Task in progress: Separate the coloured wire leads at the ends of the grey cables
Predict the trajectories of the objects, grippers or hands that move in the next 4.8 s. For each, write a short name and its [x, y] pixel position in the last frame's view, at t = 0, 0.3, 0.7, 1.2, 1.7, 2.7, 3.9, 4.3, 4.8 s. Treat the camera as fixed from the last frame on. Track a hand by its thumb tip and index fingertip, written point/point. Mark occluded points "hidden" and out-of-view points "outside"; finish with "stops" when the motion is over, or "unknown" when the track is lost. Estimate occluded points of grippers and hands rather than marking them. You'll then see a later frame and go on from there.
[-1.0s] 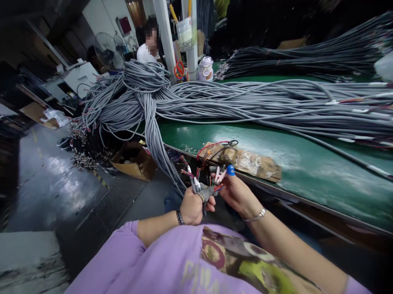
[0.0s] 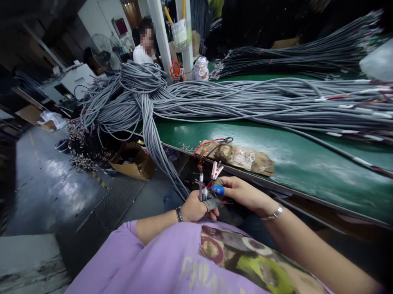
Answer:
bunch of grey cables with coloured wire ends: [202, 192] [199, 188] [201, 191] [190, 186] [190, 180] [197, 180] stops
left hand: [224, 200]/[216, 208] [218, 195]/[214, 205] [221, 198]/[215, 207] [206, 185]/[205, 193] [208, 183]/[206, 191] [216, 186]/[213, 193] [216, 186]/[215, 196] [215, 182]/[214, 191] [216, 184]/[214, 193]
right hand: [212, 191]/[216, 194] [217, 185]/[216, 191] [210, 192]/[213, 194] [207, 185]/[213, 190] [225, 173]/[220, 182] [225, 161]/[215, 173] [223, 162]/[213, 169] [224, 165]/[217, 173] [223, 162]/[213, 169]

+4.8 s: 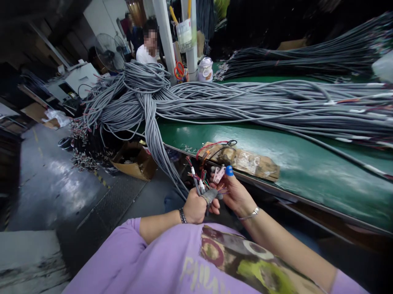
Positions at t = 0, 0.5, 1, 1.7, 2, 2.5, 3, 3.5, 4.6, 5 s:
left hand: [218, 188]/[217, 197] [219, 195]/[216, 206] [217, 194]/[215, 203] [210, 188]/[210, 197] [210, 190]/[209, 197] [216, 194]/[212, 203] [213, 190]/[212, 197] [220, 190]/[220, 198] [220, 185]/[220, 194] [214, 189]/[213, 196]
right hand: [226, 166]/[215, 172] [215, 190]/[215, 191] [220, 187]/[219, 192] [212, 189]/[217, 192] [220, 187]/[224, 190] [209, 189]/[212, 182] [225, 165]/[217, 174] stops

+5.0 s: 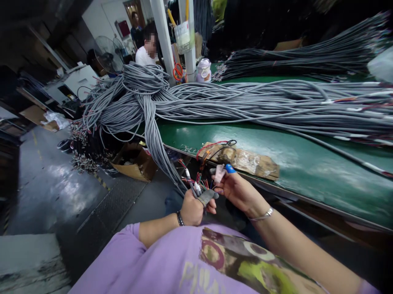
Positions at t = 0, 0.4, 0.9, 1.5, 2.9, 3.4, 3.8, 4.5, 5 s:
bunch of grey cables with coloured wire ends: [195, 188] [194, 185] [198, 186] [202, 192] [192, 188] [194, 189] [195, 191] [204, 200] [187, 195]
left hand: [214, 189]/[214, 196] [213, 184]/[213, 192] [217, 186]/[216, 195] [222, 197]/[218, 204] [216, 193]/[218, 191] [218, 195]/[219, 193] [216, 193]/[218, 191] [222, 219]/[223, 202] [207, 200]/[211, 193]
right hand: [224, 165]/[216, 173] [227, 167]/[217, 173] [226, 165]/[216, 172] [216, 189]/[219, 192] [223, 168]/[217, 179] [229, 165]/[215, 175] [238, 179]/[231, 186] [208, 207]/[207, 202] [215, 206]/[220, 206]

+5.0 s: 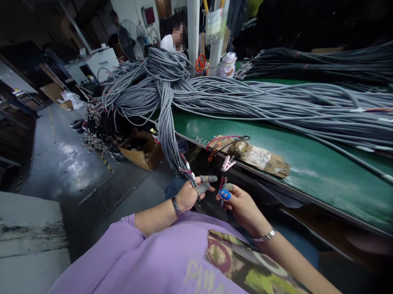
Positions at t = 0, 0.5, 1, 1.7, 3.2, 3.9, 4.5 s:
bunch of grey cables with coloured wire ends: [192, 180] [198, 179] [206, 181] [199, 176] [200, 174] [207, 167] [209, 168]
left hand: [212, 185]/[216, 182] [215, 183]/[212, 189] [222, 190]/[213, 193] [214, 180]/[207, 188] [216, 179]/[210, 186] [224, 177]/[216, 181] [226, 180]/[217, 185]
right hand: [219, 191]/[223, 194] [216, 188]/[218, 191] [217, 182]/[219, 186] [219, 180]/[220, 187] [216, 178]/[219, 183] [235, 158]/[225, 170] [241, 157]/[224, 165]

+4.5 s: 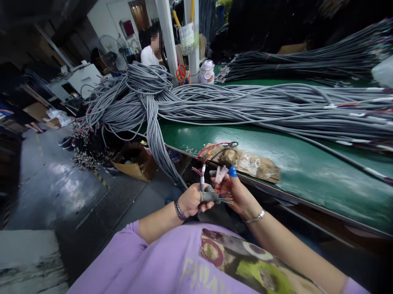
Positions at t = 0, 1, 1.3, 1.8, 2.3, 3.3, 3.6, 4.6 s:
bunch of grey cables with coloured wire ends: [202, 182] [201, 183] [198, 186] [198, 184] [197, 186] [199, 187] [199, 188] [201, 191]
right hand: [231, 167]/[216, 175] [226, 167]/[216, 174] [225, 167]/[215, 173] [225, 166]/[215, 174] [228, 166]/[217, 174] [226, 167]/[217, 172] [233, 168]/[217, 175] [215, 193]/[218, 196]

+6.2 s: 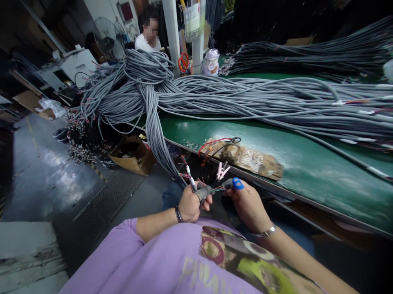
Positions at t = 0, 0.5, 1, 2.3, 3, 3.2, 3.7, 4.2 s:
bunch of grey cables with coloured wire ends: [193, 184] [197, 180] [199, 180] [194, 183] [196, 180] [197, 181] [198, 187] [200, 188]
left hand: [211, 185]/[207, 191] [217, 185]/[211, 189] [221, 187]/[213, 192] [215, 187]/[208, 192] [216, 181]/[209, 188] [216, 183]/[210, 189] [217, 189]/[211, 196] [222, 195]/[214, 201]
right hand: [231, 180]/[225, 187] [227, 162]/[217, 170] [230, 162]/[218, 169] [225, 165]/[218, 171] [228, 163]/[217, 170] [228, 163]/[218, 169] [220, 188]/[220, 190] [219, 189]/[224, 192]

